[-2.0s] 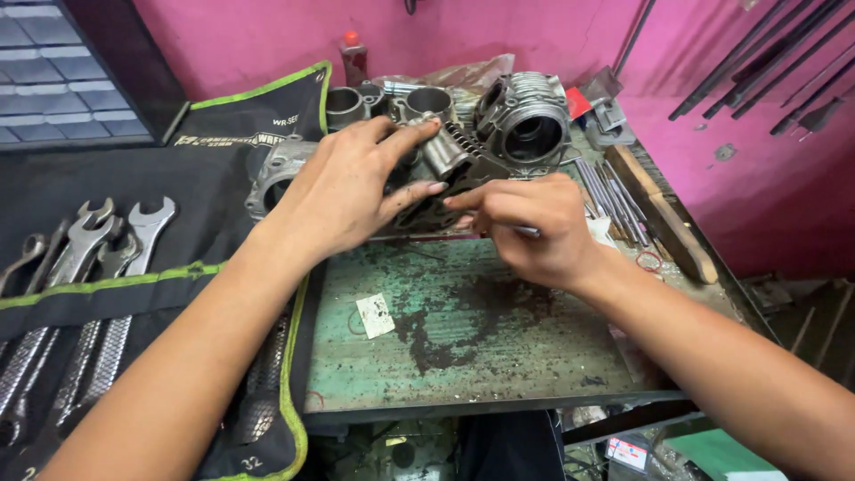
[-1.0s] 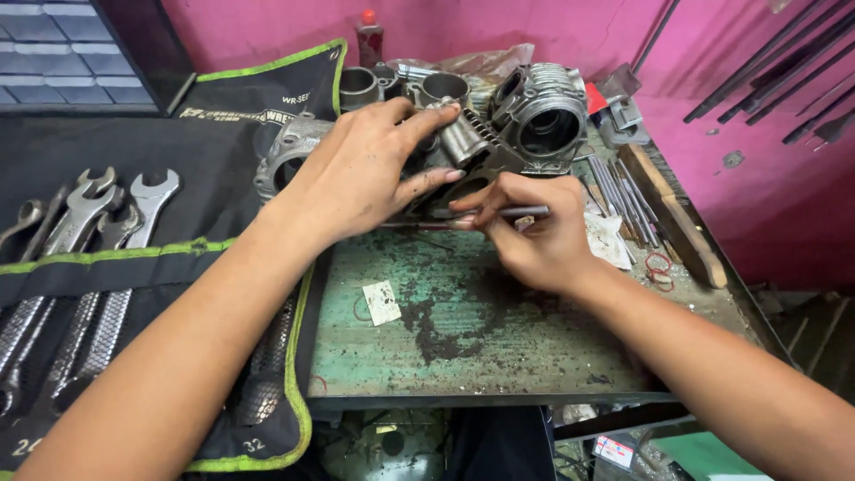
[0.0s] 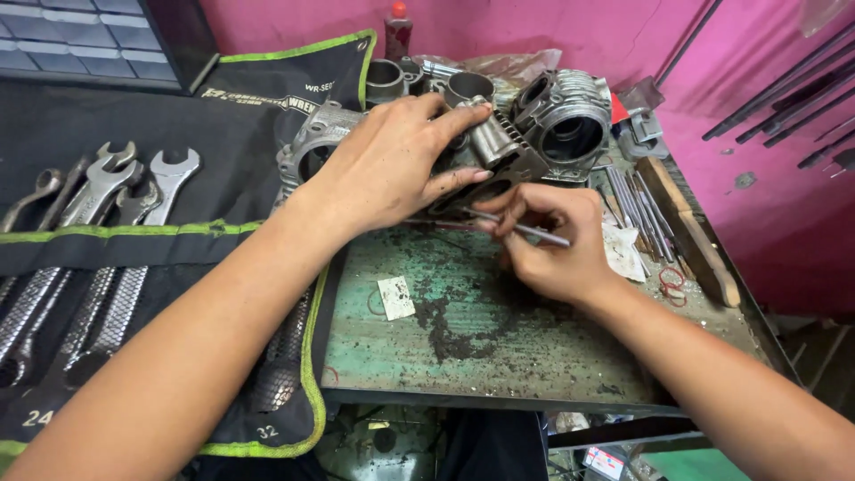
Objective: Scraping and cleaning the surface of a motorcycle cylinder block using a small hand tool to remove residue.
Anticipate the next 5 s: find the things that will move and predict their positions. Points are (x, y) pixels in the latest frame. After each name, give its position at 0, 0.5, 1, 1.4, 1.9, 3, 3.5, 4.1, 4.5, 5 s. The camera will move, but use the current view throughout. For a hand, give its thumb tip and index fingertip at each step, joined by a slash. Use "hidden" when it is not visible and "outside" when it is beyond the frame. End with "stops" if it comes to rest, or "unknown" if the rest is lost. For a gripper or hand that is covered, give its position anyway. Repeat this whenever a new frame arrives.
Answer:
thin metal scraper tool: (517, 228) (531, 222) (534, 229) (514, 248) (525, 221) (545, 205) (531, 224) (562, 231) (545, 244) (525, 231)
left hand: (484, 179)/(485, 104) (484, 178)/(487, 104) (484, 177)/(488, 105) (484, 177)/(488, 105) (484, 177)/(488, 104) (483, 178)/(488, 104) (485, 178)/(488, 104) (467, 164)/(485, 104) (466, 160)/(486, 107) (483, 184)/(489, 102)
right hand: (496, 222)/(504, 241) (512, 220)/(518, 235) (495, 222)/(520, 244) (485, 239)/(506, 263) (519, 229)/(512, 236) (504, 204)/(531, 215) (513, 220)/(517, 235) (543, 212)/(547, 240) (534, 222)/(532, 248) (506, 216)/(520, 239)

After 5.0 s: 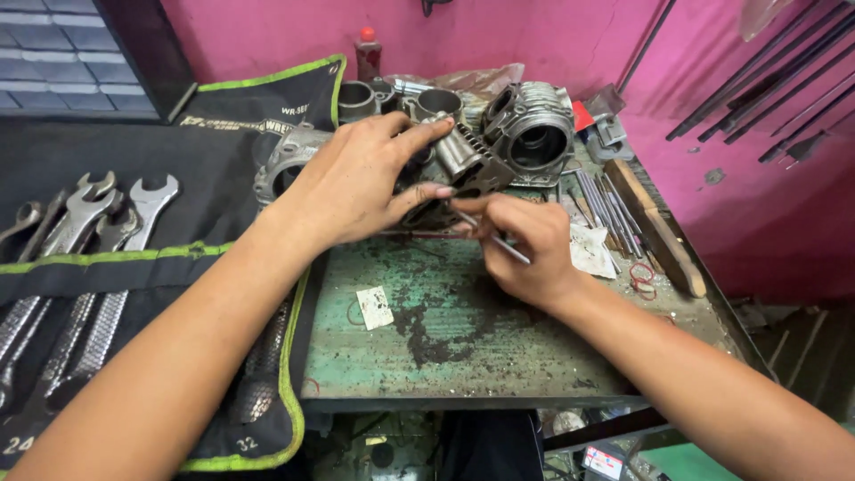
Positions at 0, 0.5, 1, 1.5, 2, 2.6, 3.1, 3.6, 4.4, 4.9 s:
thin metal scraper tool: (492, 237) (489, 237) (463, 232) (498, 252) (510, 224) (525, 195) (529, 198) (522, 211) (516, 220) (524, 208)
left hand: (449, 195)/(450, 118) (448, 194)/(448, 119) (431, 176)/(449, 118) (437, 198)/(442, 115) stops
right hand: (473, 223)/(487, 244) (482, 241)/(479, 255) (466, 238)/(453, 240) (503, 258)/(464, 249) (505, 228)/(500, 238) (486, 197)/(520, 202) (488, 195)/(523, 204) (496, 207)/(510, 223) (519, 223)/(509, 234) (524, 215)/(517, 224)

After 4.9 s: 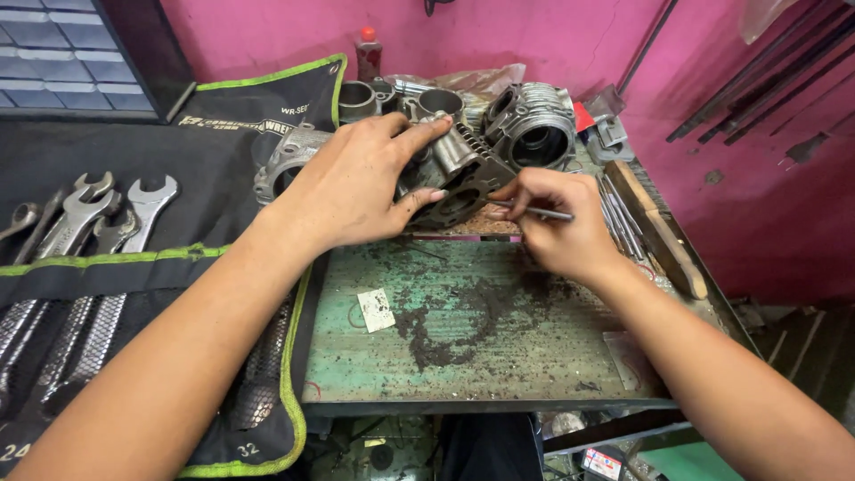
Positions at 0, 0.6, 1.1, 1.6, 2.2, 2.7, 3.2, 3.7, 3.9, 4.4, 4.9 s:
thin metal scraper tool: (526, 208) (522, 229) (515, 235) (509, 234) (524, 248) (513, 266) (513, 282) (517, 270) (516, 259) (510, 253) (504, 242)
right hand: (527, 216)/(520, 225) (526, 234)/(521, 244) (521, 241)/(509, 244) (483, 229)/(502, 248) (521, 248)/(512, 244) (511, 252)/(507, 258) (504, 265)/(497, 265) (503, 242)/(499, 251) (503, 241)/(494, 249) (496, 244)/(509, 258) (478, 239)/(507, 256)

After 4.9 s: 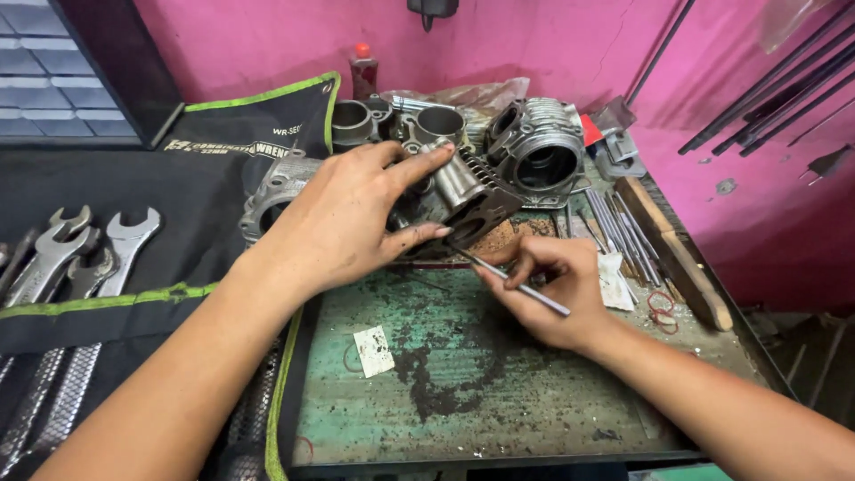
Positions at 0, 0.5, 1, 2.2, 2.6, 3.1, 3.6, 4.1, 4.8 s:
thin metal scraper tool: (510, 279) (508, 293) (512, 287) (561, 248) (570, 217) (585, 212) (589, 210) (589, 221) (593, 214)
right hand: (482, 276)/(513, 294) (480, 283)/(510, 302) (479, 280)/(504, 296) (526, 230)/(572, 259) (541, 222)/(588, 225) (553, 214)/(596, 216) (548, 211)/(591, 219) (541, 219)/(587, 237) (543, 211)/(590, 224)

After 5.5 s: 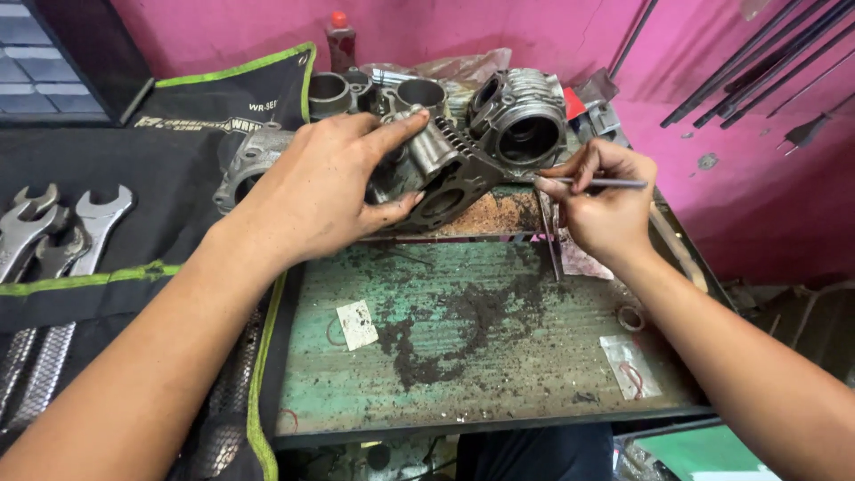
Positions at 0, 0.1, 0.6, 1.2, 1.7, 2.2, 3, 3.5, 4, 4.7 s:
thin metal scraper tool: (578, 182) (581, 180) (558, 197) (533, 224) (543, 223) (548, 238) (541, 253) (556, 235) (565, 228) (552, 230)
right hand: (534, 179)/(580, 192) (539, 181)/(584, 191) (527, 200)/(558, 211) (499, 230)/(538, 245) (502, 217)/(535, 239) (505, 218)/(543, 246) (498, 232)/(532, 254) (499, 210)/(536, 243) (512, 205)/(550, 239) (502, 208)/(544, 242)

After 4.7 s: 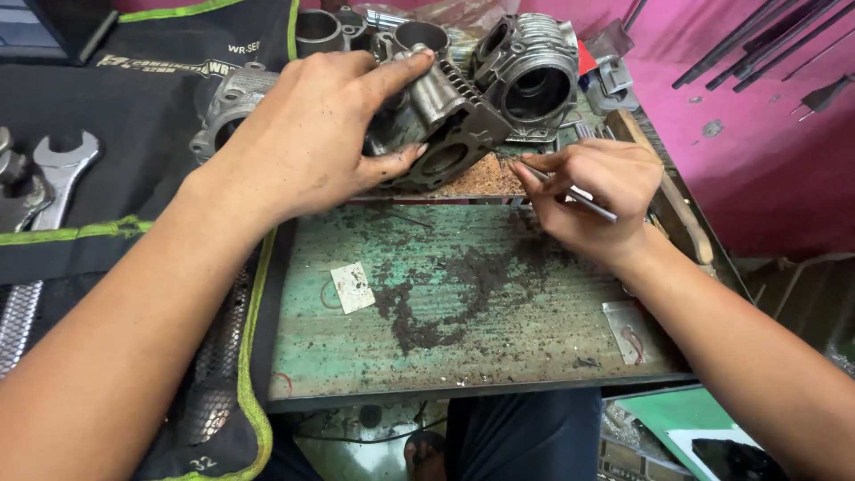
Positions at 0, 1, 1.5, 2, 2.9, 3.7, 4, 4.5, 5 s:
thin metal scraper tool: (564, 188) (556, 213) (548, 214) (549, 167) (556, 202) (544, 200) (541, 201) (531, 206) (528, 190)
right hand: (511, 163)/(554, 202) (502, 188)/(543, 216) (499, 190)/(550, 219) (507, 166)/(541, 189) (512, 180)/(558, 210) (510, 180)/(551, 209) (515, 186)/(546, 209) (521, 217)/(536, 211) (495, 173)/(528, 197)

